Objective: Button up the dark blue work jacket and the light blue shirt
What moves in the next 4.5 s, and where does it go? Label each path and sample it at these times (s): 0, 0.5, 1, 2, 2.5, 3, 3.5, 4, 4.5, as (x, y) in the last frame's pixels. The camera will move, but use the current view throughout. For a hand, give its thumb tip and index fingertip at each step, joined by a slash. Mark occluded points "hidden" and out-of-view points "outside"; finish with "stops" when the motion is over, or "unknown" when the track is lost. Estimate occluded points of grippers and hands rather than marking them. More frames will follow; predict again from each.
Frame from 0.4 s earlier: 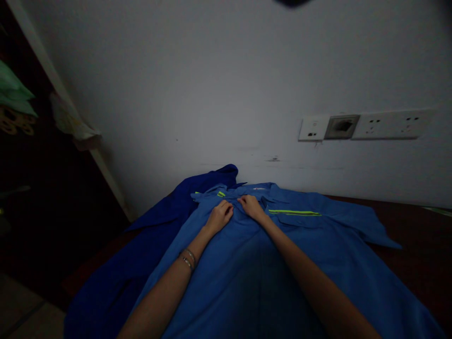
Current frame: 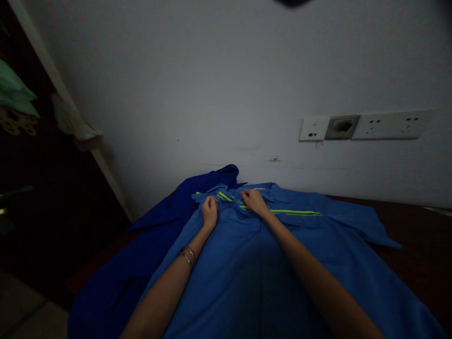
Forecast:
left hand: (212, 198)/(217, 202) (211, 198)/(215, 202) (262, 209)/(260, 219) (283, 215)/(279, 221) (279, 216)/(278, 221) (290, 208)/(283, 213) (286, 203)/(279, 209) stops
right hand: (242, 193)/(242, 199) (280, 201)/(281, 205) (305, 222)/(306, 225) (299, 219)/(306, 227) (301, 219)/(304, 226) (298, 220)/(300, 223) (296, 221)/(296, 219) (298, 217)/(293, 217) (298, 217)/(296, 221)

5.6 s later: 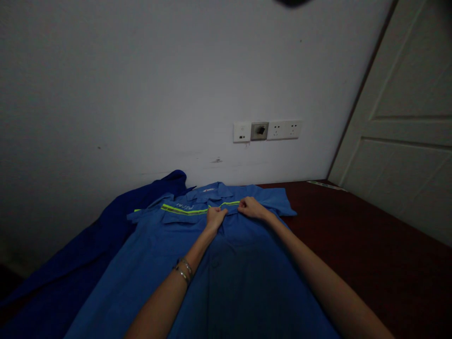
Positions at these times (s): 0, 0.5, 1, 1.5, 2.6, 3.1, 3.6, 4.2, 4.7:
left hand: (226, 212)/(223, 216) (228, 205)/(221, 213) (230, 210)/(223, 215) (230, 209)/(225, 213) (222, 200)/(226, 205) (234, 213)/(236, 211) (236, 212)/(238, 210) (238, 213)/(238, 213) (236, 206)/(237, 204)

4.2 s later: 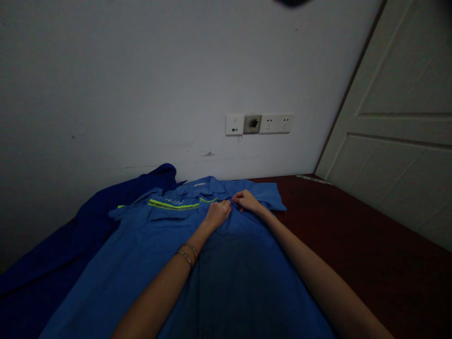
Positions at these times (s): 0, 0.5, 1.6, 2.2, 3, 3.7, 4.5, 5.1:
light blue shirt: (201, 251) (203, 253) (202, 260) stops
left hand: (230, 207)/(230, 207) (228, 200)/(228, 198) (203, 221)/(199, 225) (201, 216)/(194, 222) (202, 216)/(195, 225) (202, 213)/(197, 221) (199, 207)/(202, 218) (200, 225)/(206, 224)
right hand: (234, 200)/(232, 203) (235, 196)/(233, 199) (208, 227)/(205, 222) (205, 224)/(205, 221) (204, 222)/(203, 219) (205, 221)/(204, 220) (202, 222)/(209, 227) (208, 228)/(210, 231)

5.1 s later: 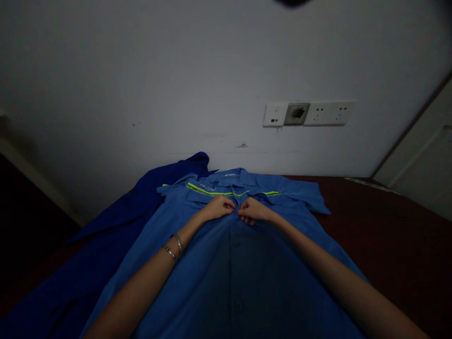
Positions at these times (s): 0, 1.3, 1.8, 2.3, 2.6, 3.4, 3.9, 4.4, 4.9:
light blue shirt: (231, 243) (231, 249) (232, 266) (235, 268) (234, 271) (234, 270) (230, 265) stops
left hand: (231, 210)/(236, 211) (230, 213)/(228, 219) (230, 238)/(226, 245) (234, 245)/(226, 253) (235, 256)/(228, 262) (234, 252)/(230, 253) (232, 239)/(229, 241) (237, 242)/(230, 241) (235, 250)/(224, 249)
right hand: (239, 215)/(240, 218) (232, 215)/(239, 223) (243, 248)/(238, 251) (234, 250)/(240, 256) (238, 255)/(241, 259) (237, 249)/(240, 247) (235, 237)/(238, 236) (236, 235)/(237, 236) (235, 240)/(235, 240)

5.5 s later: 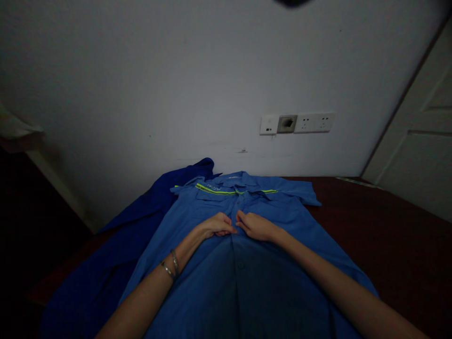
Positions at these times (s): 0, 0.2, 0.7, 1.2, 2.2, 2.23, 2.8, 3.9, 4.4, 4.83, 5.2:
light blue shirt: (234, 243) (234, 243) (236, 241) (235, 237) (239, 241) (239, 241) (239, 240) (240, 239) (239, 244) (238, 239) (238, 230)
left hand: (239, 234)/(228, 231) (239, 233)/(228, 231) (238, 223)/(230, 228) (237, 221)/(236, 228) (238, 232)/(240, 230) (238, 232)/(240, 230) (237, 231)/(241, 229) (236, 223)/(231, 224) (235, 215)/(234, 209) (235, 210)/(232, 201) (234, 201)/(232, 195)
right hand: (238, 225)/(238, 222) (238, 225)/(239, 223) (236, 229)/(239, 224) (240, 229)/(242, 227) (246, 232)/(246, 231) (246, 232)/(245, 231) (247, 231)/(246, 231) (249, 230)/(248, 229) (243, 225)/(242, 227) (240, 224)/(241, 213) (239, 212)/(240, 205)

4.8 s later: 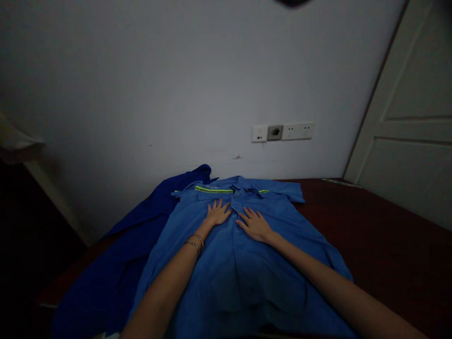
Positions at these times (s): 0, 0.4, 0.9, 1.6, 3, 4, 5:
light blue shirt: (237, 236) (236, 229) (238, 227) (237, 227) (237, 231) stops
left hand: (232, 210)/(230, 203) (232, 203)/(229, 197) (228, 201)/(229, 198) (232, 217)/(236, 213) (236, 232)/(233, 240) (237, 239)/(232, 242) (237, 238)/(230, 242)
right hand: (237, 222)/(238, 213) (237, 212)/(237, 206) (245, 208)/(243, 208) (242, 226)/(237, 227) (240, 236)/(241, 235) (239, 232)/(237, 232) (239, 232)/(235, 231)

